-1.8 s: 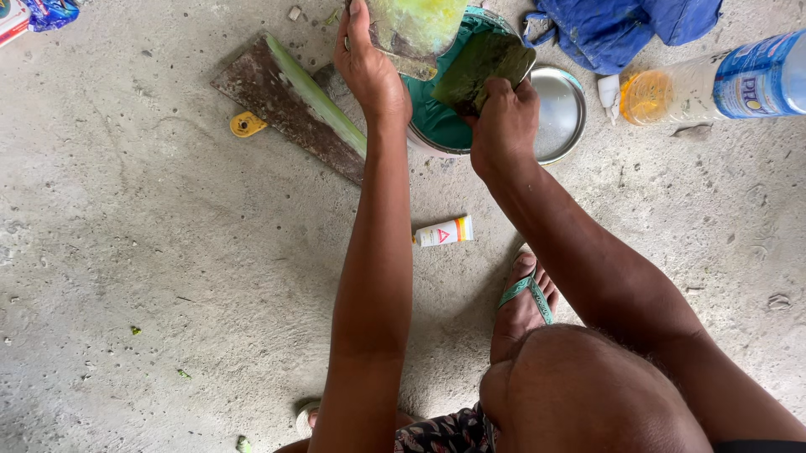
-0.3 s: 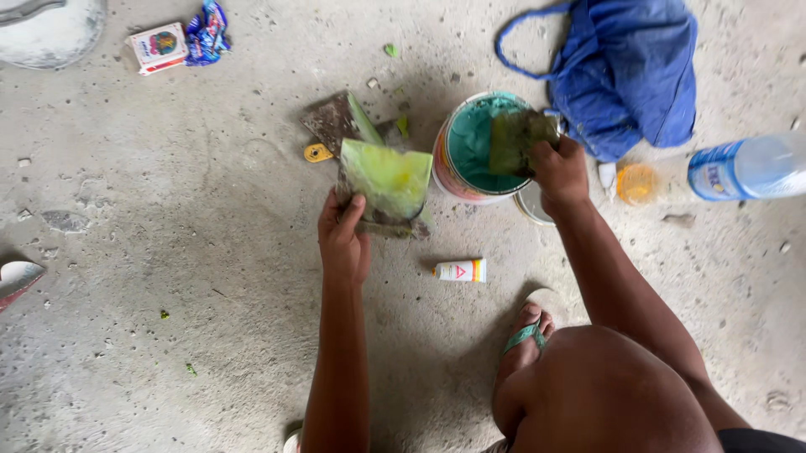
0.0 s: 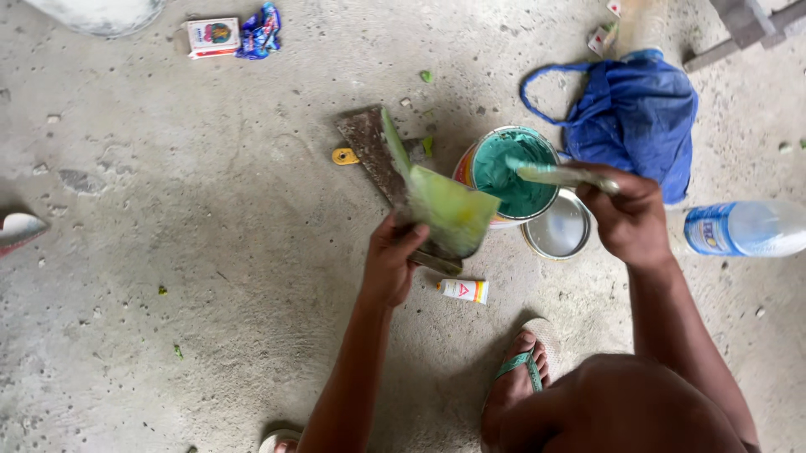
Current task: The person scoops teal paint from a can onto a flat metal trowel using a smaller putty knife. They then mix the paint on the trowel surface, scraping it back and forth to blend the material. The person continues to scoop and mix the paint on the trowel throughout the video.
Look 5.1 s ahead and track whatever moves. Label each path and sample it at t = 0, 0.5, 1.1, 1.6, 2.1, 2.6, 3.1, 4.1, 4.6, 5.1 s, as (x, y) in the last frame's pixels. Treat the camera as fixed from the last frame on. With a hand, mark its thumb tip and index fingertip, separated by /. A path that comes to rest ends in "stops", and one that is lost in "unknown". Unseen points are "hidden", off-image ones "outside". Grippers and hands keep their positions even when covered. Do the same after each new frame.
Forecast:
wide yellow-green stained metal trowel: (447, 216) (438, 219) (426, 223) (413, 219) (356, 203) (396, 199) (406, 191) (404, 195) (403, 198) (415, 200)
smaller dark green-stained putty knife: (558, 175) (502, 182) (504, 160) (510, 140) (571, 156) (566, 234) (618, 208) (517, 163) (531, 168) (535, 167)
left hand: (427, 222)/(423, 207) (426, 229)/(417, 202) (410, 239)/(397, 207) (394, 239)/(385, 217) (347, 228)/(326, 208) (397, 216)/(372, 195) (396, 210)/(378, 187) (392, 217)/(366, 193) (388, 224)/(368, 199) (402, 220)/(380, 192)
right hand: (578, 187)/(569, 174) (526, 197)/(503, 202) (538, 180)/(499, 189) (519, 176)/(501, 173) (593, 154)/(578, 156) (564, 211)/(568, 218) (612, 212)/(621, 206) (521, 166)/(526, 169) (545, 164)/(542, 164) (541, 168)/(541, 166)

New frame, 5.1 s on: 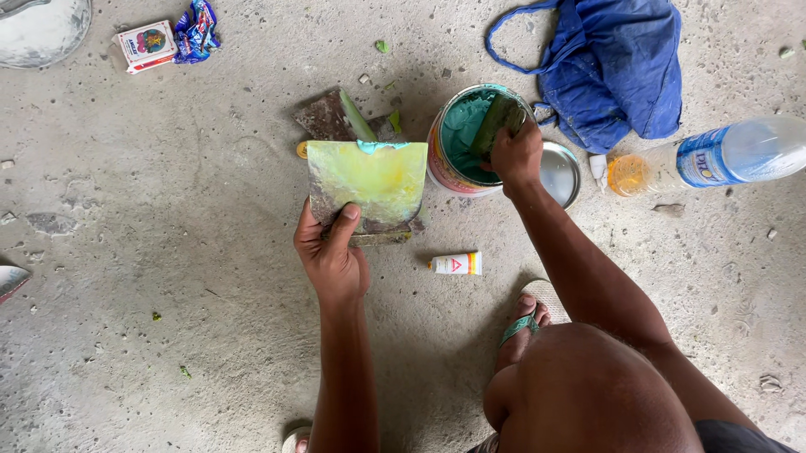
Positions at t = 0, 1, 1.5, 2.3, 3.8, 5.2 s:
wide yellow-green stained metal trowel: (366, 189) (369, 186) (372, 185) (412, 192) (338, 189) (370, 235)
smaller dark green-stained putty knife: (499, 127) (498, 124) (500, 118) (505, 145) (520, 151) (482, 186)
left hand: (356, 212)/(328, 187) (360, 207)/(332, 180) (364, 205)/(336, 177) (393, 207)/(380, 171) (327, 213)/(278, 175) (344, 254)/(322, 214)
right hand: (505, 127)/(506, 124) (505, 125)/(503, 125) (513, 123)/(507, 113) (552, 179)/(511, 152) (505, 121)/(456, 94) (412, 166)/(399, 161)

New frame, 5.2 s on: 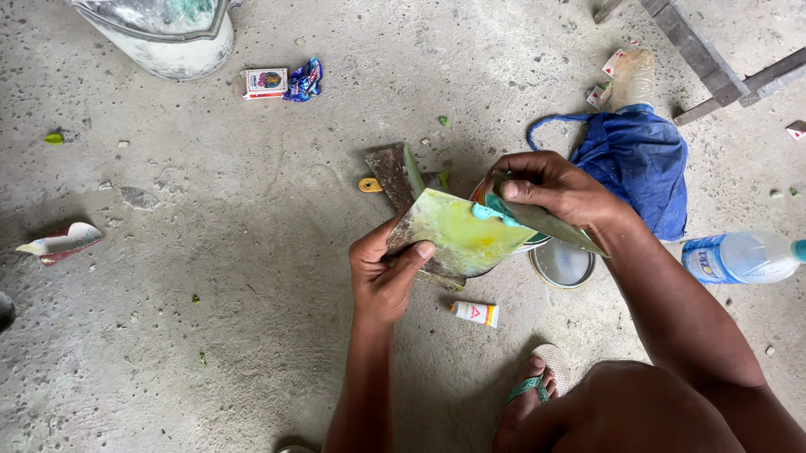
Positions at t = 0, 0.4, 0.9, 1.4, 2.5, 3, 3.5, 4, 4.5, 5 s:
wide yellow-green stained metal trowel: (457, 235) (457, 233) (470, 238) (462, 249) (438, 218) (438, 221) (423, 215) (404, 207) (433, 208) (485, 212)
smaller dark green-stained putty knife: (544, 219) (567, 213) (554, 235) (544, 262) (531, 207) (534, 220) (549, 181) (596, 190) (621, 257) (554, 201)
left hand: (434, 246)/(426, 213) (432, 244)/(430, 216) (446, 244)/(444, 217) (438, 252)/(434, 224) (416, 229)/(403, 198) (419, 232)/(408, 203) (402, 227)/(389, 203) (392, 221)/(375, 190) (424, 224)/(407, 195) (478, 239)/(462, 210)
right hand: (496, 194)/(481, 192) (538, 174)/(514, 195) (515, 209)/(482, 210) (490, 226)/(469, 224) (532, 203)/(526, 195) (531, 215)/(523, 206) (559, 184)/(577, 170) (606, 200)/(601, 201) (632, 271)/(620, 271) (560, 198)/(571, 206)

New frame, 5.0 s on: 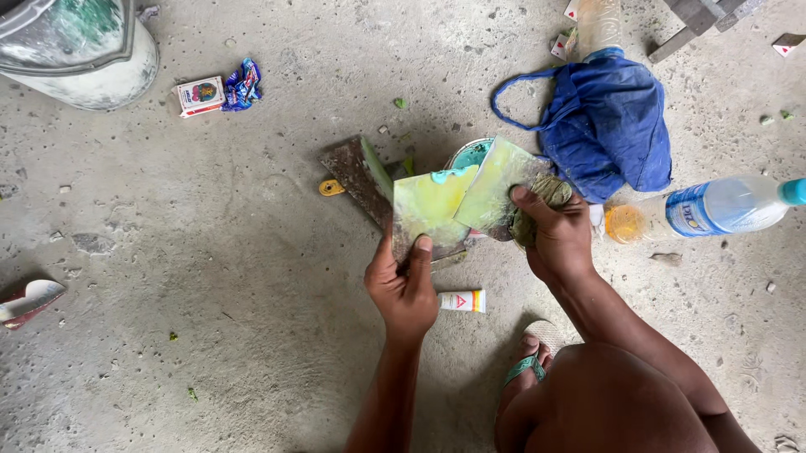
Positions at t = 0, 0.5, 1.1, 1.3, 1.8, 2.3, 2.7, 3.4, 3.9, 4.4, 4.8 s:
wide yellow-green stained metal trowel: (433, 215) (463, 231) (441, 229) (452, 243) (363, 216) (374, 217) (381, 218) (378, 216) (382, 216) (387, 218) (389, 217)
smaller dark green-stained putty knife: (508, 190) (528, 179) (495, 211) (508, 188) (515, 181) (506, 168) (500, 167) (513, 164) (500, 158) (495, 161) (487, 163)
left hand: (430, 247)/(409, 217) (445, 254)/(433, 222) (427, 249)/(405, 217) (433, 252)/(406, 212) (351, 241)/(320, 217) (363, 244)/(332, 217) (374, 237)/(342, 206) (373, 232)/(347, 205) (376, 232)/(350, 207) stops
right hand: (514, 185)/(527, 193) (521, 186)/(528, 173) (517, 220)/(495, 233) (531, 190)/(498, 198) (522, 181)/(531, 185) (516, 170)/(512, 170) (510, 167)/(508, 172) (528, 170)/(524, 167) (514, 169)/(514, 172) (509, 169)/(511, 173) (499, 170)/(501, 174)

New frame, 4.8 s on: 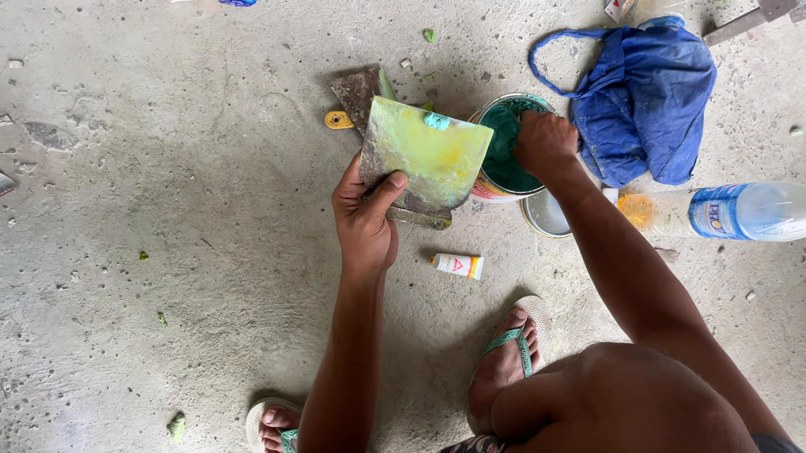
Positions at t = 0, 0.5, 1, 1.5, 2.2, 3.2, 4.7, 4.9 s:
wide yellow-green stained metal trowel: (422, 159) (409, 158) (456, 175) (446, 188) (434, 178) (428, 187) (404, 157) (432, 160)
smaller dark green-stained putty knife: (519, 121) (508, 132) (554, 143) (561, 114) (570, 161) (533, 172) (565, 162) (546, 179)
left hand: (408, 173)/(382, 138) (393, 180)/(369, 147) (435, 193)/(414, 148) (421, 200)/(406, 165) (410, 194)/(394, 155) (399, 198)/(384, 155) (378, 175)/(359, 137) (420, 180)/(389, 136)
right hand: (531, 131)/(531, 135) (530, 139)/(516, 137) (577, 163)/(558, 161) (594, 134)/(543, 145) (557, 165)/(540, 151) (560, 181)/(534, 170) (583, 154)/(601, 112) (559, 143)/(555, 107)

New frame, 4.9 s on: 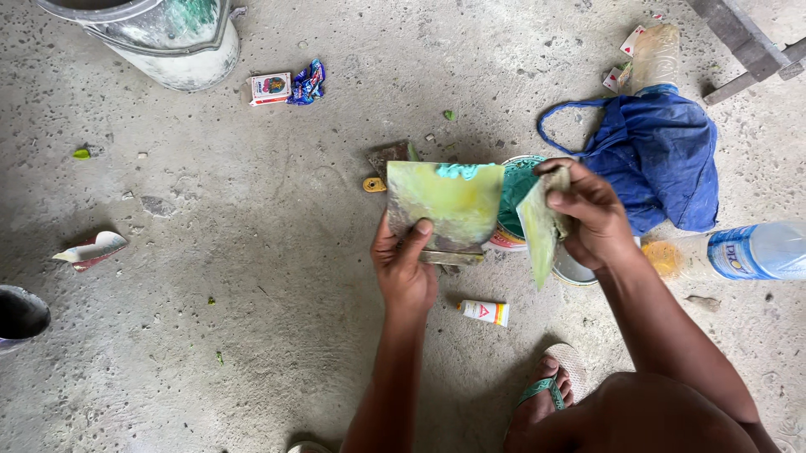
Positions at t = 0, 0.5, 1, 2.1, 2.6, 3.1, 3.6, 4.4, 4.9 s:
wide yellow-green stained metal trowel: (442, 209) (431, 200) (460, 204) (466, 203) (441, 200) (423, 190) (461, 197) (470, 220) (475, 237)
smaller dark green-stained putty knife: (543, 223) (558, 207) (537, 234) (548, 244) (565, 183) (570, 180) (530, 193) (550, 193) (535, 194)
left hand: (433, 225)/(408, 193) (422, 223)/(390, 192) (447, 233)/(423, 216) (453, 234)/(430, 217) (433, 227)/(411, 210) (418, 225)/(399, 223) (466, 231)/(459, 215) (455, 239)/(464, 213) (464, 244)/(463, 226)
right hand: (548, 193)/(543, 166) (559, 186)/(533, 177) (518, 201)/(507, 191) (533, 217)/(508, 213) (597, 186)/(614, 178) (588, 180)/(601, 169) (528, 192)/(551, 189) (549, 202)/(566, 183) (568, 213)/(530, 215)

